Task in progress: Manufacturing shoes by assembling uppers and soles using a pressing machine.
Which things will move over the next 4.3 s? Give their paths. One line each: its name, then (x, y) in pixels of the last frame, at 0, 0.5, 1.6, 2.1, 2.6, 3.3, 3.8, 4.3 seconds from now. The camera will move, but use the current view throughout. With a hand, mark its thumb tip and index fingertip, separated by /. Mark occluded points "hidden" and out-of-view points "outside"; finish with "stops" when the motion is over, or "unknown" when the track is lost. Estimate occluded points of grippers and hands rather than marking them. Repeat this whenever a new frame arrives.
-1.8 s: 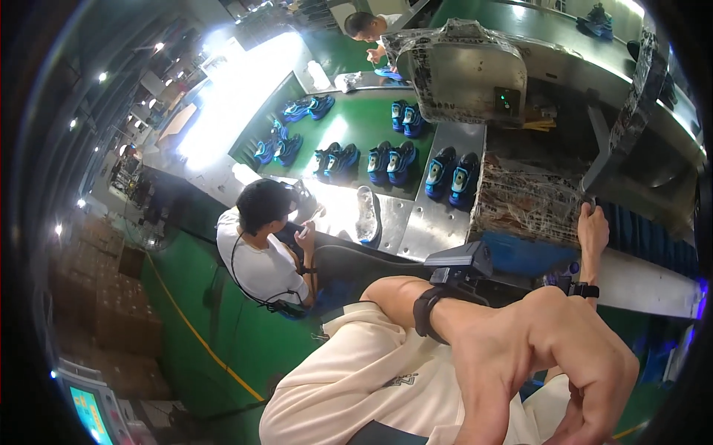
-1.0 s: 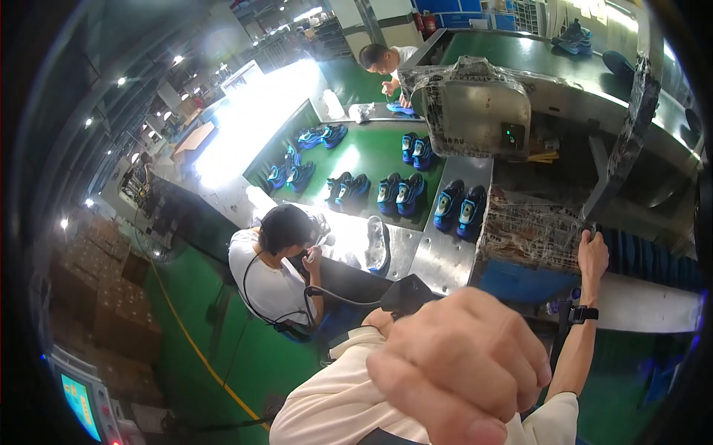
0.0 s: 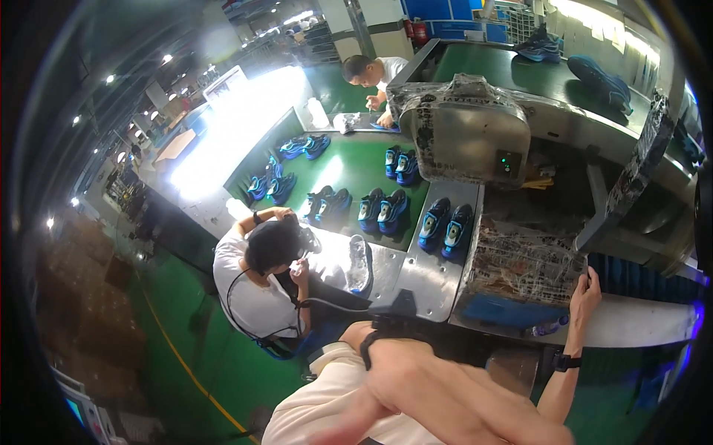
black and blue sneaker: (599, 83) (599, 83) (558, 62) (567, 66) (553, 60) (549, 78) (545, 268) (542, 263)
left hand: (325, 367)/(484, 433) (573, 317)/(573, 308) (554, 93)/(533, 54) (560, 89)/(558, 54) (547, 75)/(525, 55) (514, 32)/(505, 27) (546, 219)/(541, 203) (535, 243)/(541, 214)
right hand: (586, 275)/(591, 268) (567, 290)/(561, 274) (575, 275)/(575, 274) (577, 274)/(576, 275) (576, 278)/(575, 278) (573, 274)/(582, 270) (527, 295)/(562, 279) (530, 294)/(565, 274)

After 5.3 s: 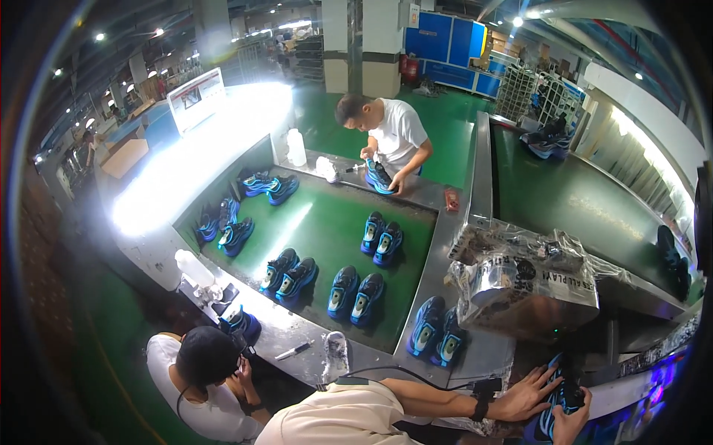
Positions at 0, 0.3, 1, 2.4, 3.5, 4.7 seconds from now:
black and blue sneaker: hidden hidden hidden hidden outside (402, 300)

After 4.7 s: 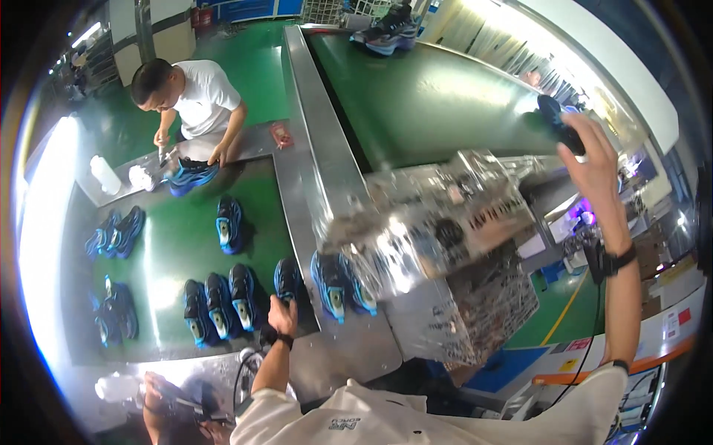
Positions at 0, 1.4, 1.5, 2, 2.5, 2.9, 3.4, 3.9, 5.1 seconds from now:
black and blue sneaker: (287, 284) (279, 282) (303, 278) hidden hidden hidden hidden hidden (278, 287)
black and blue sneaker: (384, 33) (532, 73) (637, 190) (554, 427) outside outside outside outside outside
black and blue sneaker: hidden hidden hidden outside outside outside outside (530, 424) (342, 351)
left hand: (291, 302)/(279, 300) (282, 302)/(269, 296) (315, 311)/(301, 304) (532, 437)/(548, 400) outside outside outside (522, 420)/(521, 415) (322, 357)/(318, 352)
right hand: (567, 147)/(568, 119) (529, 107)/(546, 75) (595, 210)/(626, 180) (547, 438)/(558, 425) outside unknown

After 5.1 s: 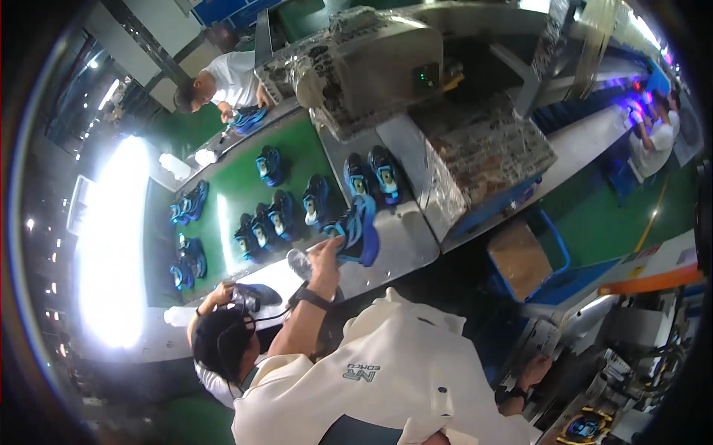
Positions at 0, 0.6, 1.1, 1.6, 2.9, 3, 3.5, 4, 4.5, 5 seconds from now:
black and blue sneaker: (355, 230) (297, 163) (275, 164) stops
black and blue sneaker: hidden outside outside outside outside outside outside (560, 437) (570, 444) (570, 444)
black and blue sneaker: hidden hidden hidden hidden outside outside outside (576, 410) (508, 373) (369, 281)
left hand: (338, 239)/(338, 238) (291, 169)/(290, 175) (305, 174)/(295, 171) (384, 213)/(388, 212) outside outside/(553, 440) (565, 434)/(563, 433) (562, 390)/(562, 383) (482, 366)/(479, 357) (352, 290)/(350, 287)
right hand: (543, 353)/(550, 349) (523, 15)/outside outside outside outside outside outside (568, 439)/outside (522, 388)/(529, 385) (522, 372)/(528, 368)

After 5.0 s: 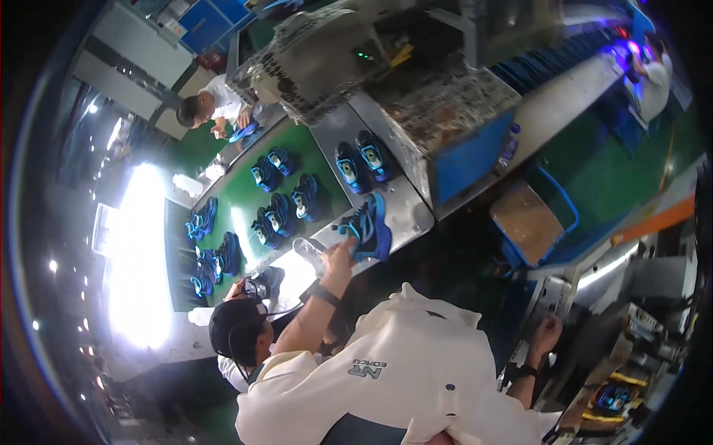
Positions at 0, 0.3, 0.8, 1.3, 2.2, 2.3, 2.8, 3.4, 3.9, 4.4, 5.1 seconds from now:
black and blue sneaker: (367, 227) (324, 194) (322, 178) (325, 179) hidden hidden hidden hidden hidden hidden hidden
black and blue sneaker: (298, 2) (298, 2) (298, 2) outside (462, 21) (542, 136) (556, 436) outside (589, 428) (603, 432) (603, 432)
black and blue sneaker: hidden hidden hidden hidden hidden hidden outside (594, 419) (596, 409) (593, 309) (561, 306)
left hand: (354, 241)/(354, 241) (320, 203)/(318, 209) (338, 195)/(328, 199) (341, 195)/(332, 201) (447, 154)/(470, 101) (514, 196)/(529, 161) (560, 417)/(575, 402) (585, 415)/(594, 404) (586, 380)/(589, 375) (568, 281)/(564, 277) (541, 282)/(538, 281)
right hand: (548, 320)/(554, 315) (601, 198)/(609, 189) outside outside (461, 79)/(507, 5) (519, 152)/(596, 117) (537, 437)/(547, 439) outside (593, 434)/(585, 444) (588, 401)/(598, 407) (577, 388)/(587, 394)

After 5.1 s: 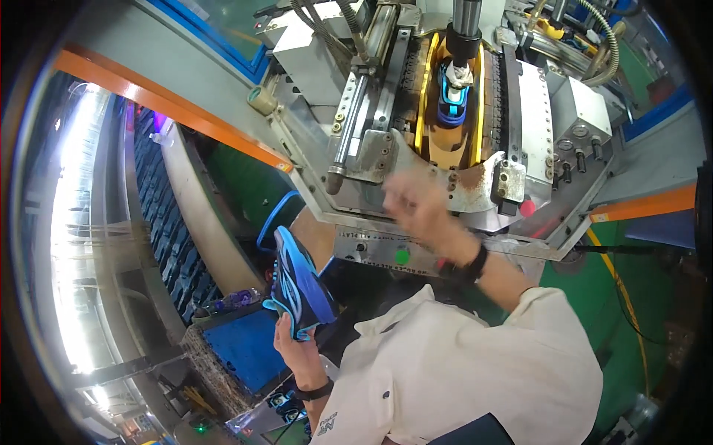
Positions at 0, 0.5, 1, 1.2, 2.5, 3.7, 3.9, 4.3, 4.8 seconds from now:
black and blue sneaker: (299, 284) (311, 282) (325, 341) (327, 361) (294, 436) stops
pair of black and blue sneakers: (280, 398) (280, 398) (280, 398) (280, 398) (280, 398) (282, 380) (285, 378) (300, 415) (241, 441)
left hand: (283, 315)/(288, 311) (296, 313)/(301, 308) (324, 364)/(325, 359) (327, 381)/(329, 377) (276, 394)/(277, 402) (268, 367)/(268, 372) (278, 374)/(278, 377) (306, 413)/(307, 425) (246, 432)/(239, 434)
right hand: (396, 190)/(400, 170) outside (529, 86)/(456, 8) (424, 415)/(333, 422) (182, 258)/(189, 241) (179, 282)/(191, 268) (180, 281)/(191, 268) (181, 285)/(191, 272) (190, 309)/(185, 298)

